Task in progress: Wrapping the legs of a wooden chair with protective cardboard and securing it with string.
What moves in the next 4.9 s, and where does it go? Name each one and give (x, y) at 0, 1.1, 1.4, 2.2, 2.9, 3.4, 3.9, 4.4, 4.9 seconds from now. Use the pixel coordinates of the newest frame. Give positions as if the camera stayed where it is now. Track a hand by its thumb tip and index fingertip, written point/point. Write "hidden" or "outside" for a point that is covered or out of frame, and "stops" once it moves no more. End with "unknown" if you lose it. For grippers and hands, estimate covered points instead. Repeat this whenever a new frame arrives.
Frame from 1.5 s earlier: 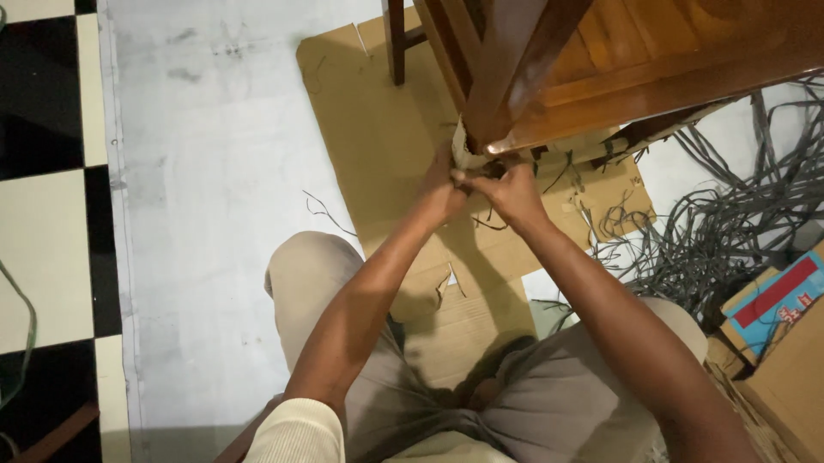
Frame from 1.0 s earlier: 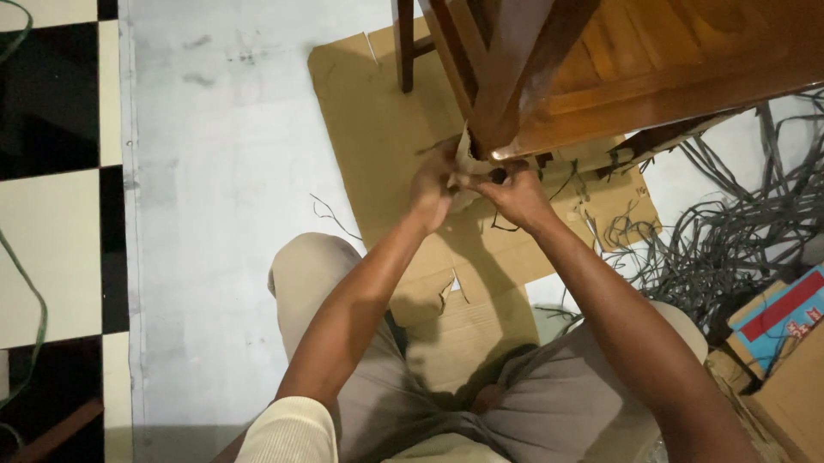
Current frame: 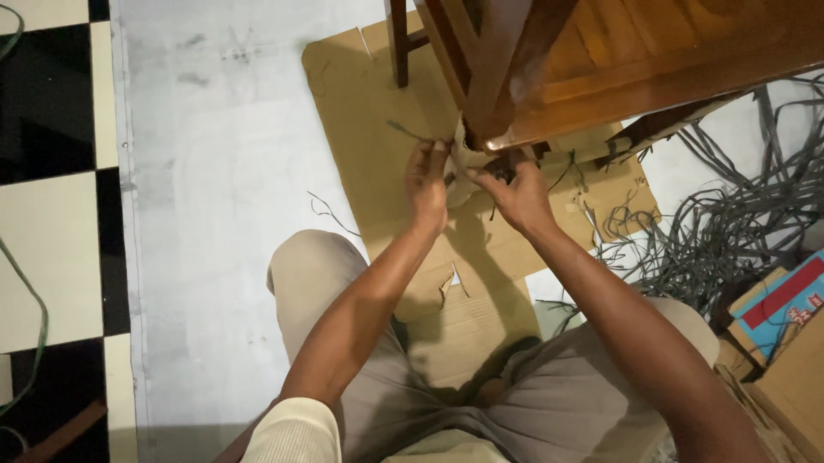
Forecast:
dark green raffia string: (449, 145) (451, 141) (451, 148) (458, 176) (464, 184) (462, 186) (467, 180) (471, 182) (455, 173)
left hand: (437, 145)/(444, 143) (440, 138)/(441, 134) (441, 145)/(442, 145) (452, 160)/(450, 154) (467, 206)/(465, 197) (454, 193)/(453, 181) (462, 178)/(458, 175) (459, 182)/(462, 172) (454, 185)/(456, 163)
right hand: (473, 175)/(486, 172) (480, 177)/(486, 164) (491, 172)/(488, 163) (470, 186)/(468, 190) (471, 181)/(470, 185) (472, 184)/(470, 187) (477, 188)/(475, 192) (478, 194)/(477, 198) (451, 186)/(449, 157)

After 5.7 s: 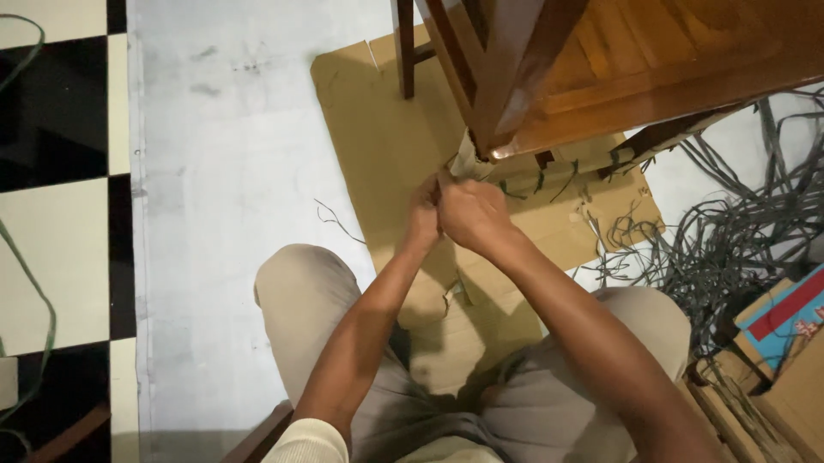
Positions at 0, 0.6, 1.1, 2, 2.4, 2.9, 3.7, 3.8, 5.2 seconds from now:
dark green raffia string: (448, 167) (465, 175) (469, 178) (472, 184) (471, 185) (457, 177) (457, 176) (459, 178) (471, 183)
left hand: (443, 184)/(453, 178) (458, 180)/(458, 174) (466, 181)/(461, 180) (469, 184)/(471, 188) (464, 192)/(465, 186) (459, 187)/(456, 167) (455, 189)/(452, 170) (454, 187)/(454, 179) (460, 188)/(462, 186)
right hand: (448, 198)/(446, 185) (479, 211)/(472, 177) (492, 215)/(479, 186) (478, 200)/(481, 193) (480, 193)/(483, 186) (464, 196)/(459, 172) (476, 208)/(463, 180) (478, 210)/(467, 181) (483, 188)/(490, 186)

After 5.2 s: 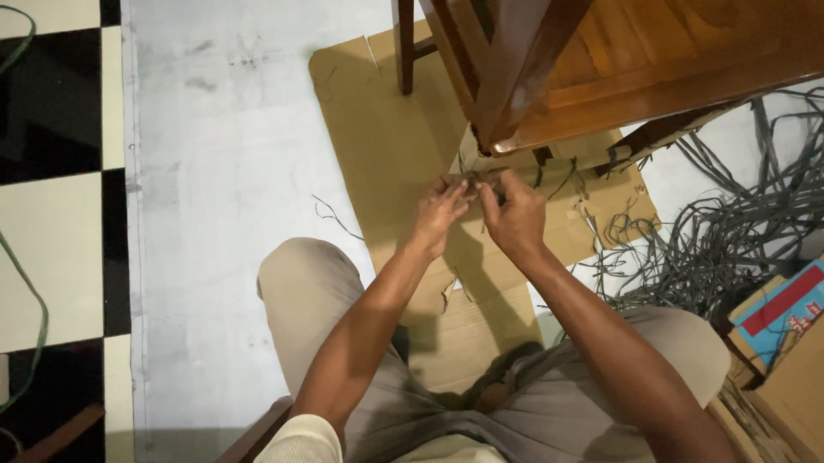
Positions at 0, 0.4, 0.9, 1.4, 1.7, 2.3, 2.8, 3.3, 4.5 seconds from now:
left hand: (459, 185)/(461, 183) (454, 183)/(459, 180) (454, 195)/(451, 193) (442, 188)/(436, 190) (443, 180)/(440, 180) (448, 185)/(440, 190) (467, 190)/(460, 191) (457, 184)/(458, 170) (463, 185)/(462, 176)
right hand: (482, 185)/(489, 183) (472, 197)/(470, 189) (476, 194)/(479, 186) (493, 184)/(497, 184) (495, 185)/(496, 179) (486, 188)/(484, 193) (473, 196)/(472, 187) (476, 189)/(480, 185) (479, 191)/(477, 182)

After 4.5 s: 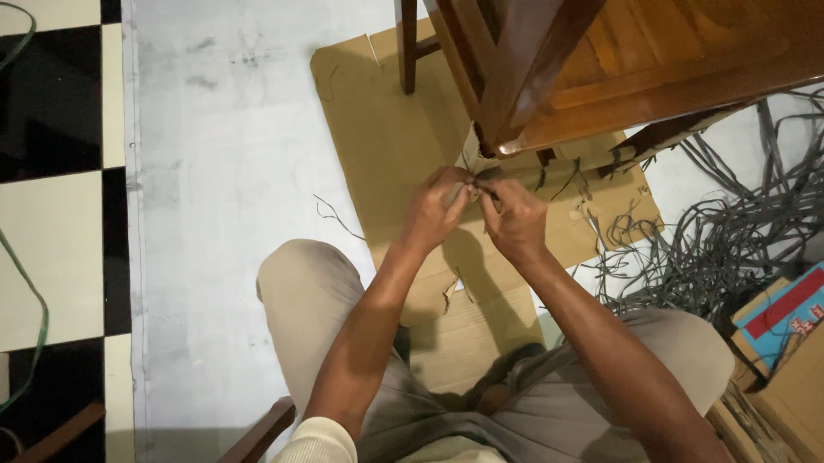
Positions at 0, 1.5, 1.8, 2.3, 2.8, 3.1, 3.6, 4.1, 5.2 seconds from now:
left hand: (467, 186)/(467, 177) (461, 164)/(461, 167) (465, 174)/(462, 173) (538, 237)/(540, 225) (573, 275)/(578, 265) (564, 295)/(569, 287) (531, 310)/(536, 298) (516, 315)/(527, 289) (529, 313)/(537, 288)
right hand: (483, 192)/(482, 183) (481, 201)/(484, 206) (471, 208)/(474, 209) (498, 250)/(504, 239) (541, 295)/(548, 287) (560, 310)/(565, 302) (583, 324)/(592, 317) (623, 308)/(634, 303) (680, 247)/(680, 245)

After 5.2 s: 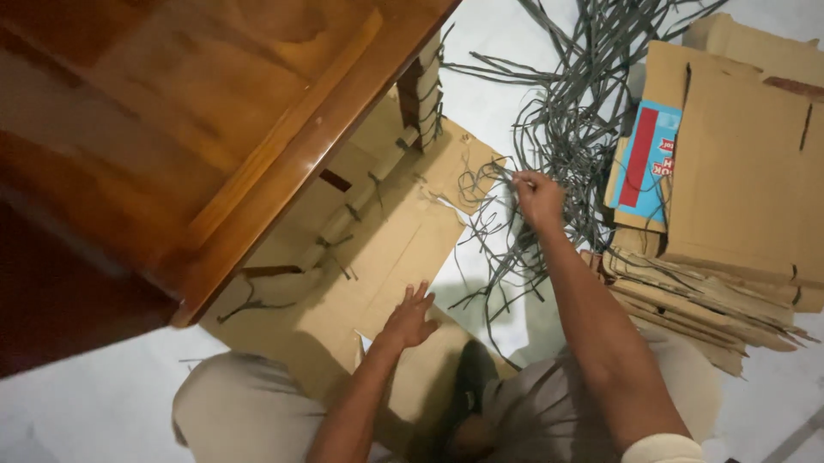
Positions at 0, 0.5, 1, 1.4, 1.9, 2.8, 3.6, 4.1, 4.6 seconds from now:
dark green raffia string: (514, 179) (450, 216) (350, 298) (318, 339) (313, 314) (315, 286) (335, 294) (306, 270) (301, 319)
left hand: (438, 326)/(433, 294) (411, 270)/(391, 239) (325, 318)/(322, 310) (311, 361)/(296, 328) (289, 329)/(301, 323) (243, 289)/(260, 274) (246, 301)/(251, 291) (263, 309)/(268, 305) (285, 313)/(290, 312)
right hand: (515, 181)/(516, 177) (458, 224)/(458, 220) (370, 286)/(381, 286) (329, 331)/(339, 318) (324, 304)/(339, 304) (287, 271)/(288, 252) (299, 257)/(296, 238) (309, 266)/(306, 263) (304, 307)/(308, 308)

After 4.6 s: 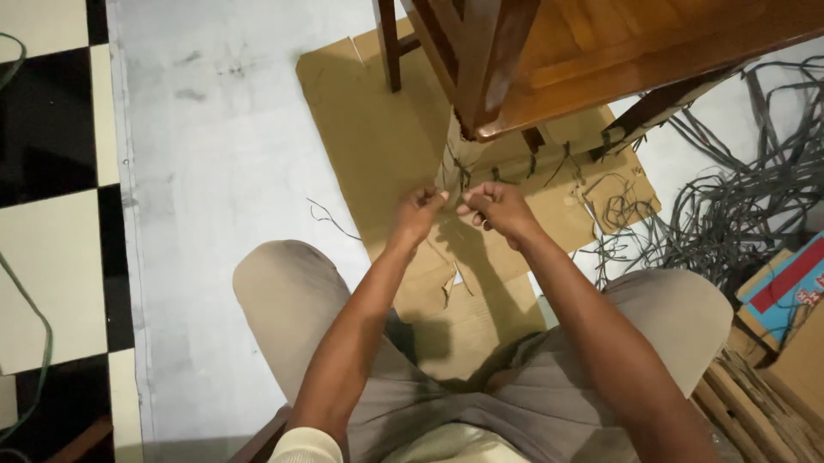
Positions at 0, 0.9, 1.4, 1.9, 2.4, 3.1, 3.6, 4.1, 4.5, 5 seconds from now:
left hand: (445, 194)/(442, 198) (444, 197)/(445, 196) (453, 219)/(450, 218) (456, 220)/(455, 219) (447, 205)/(445, 202) (438, 224)/(439, 222) (432, 196)/(427, 190) (440, 193)/(445, 193) (436, 191)/(447, 196) (439, 207)/(439, 200)
right hand: (468, 196)/(467, 200) (460, 204)/(465, 213) (458, 198)/(456, 203) (455, 196)/(455, 195) (457, 197)/(457, 197) (457, 203)/(462, 201) (449, 209)/(450, 202) (454, 203)/(454, 200) (458, 200)/(458, 196) (455, 209)/(453, 202)

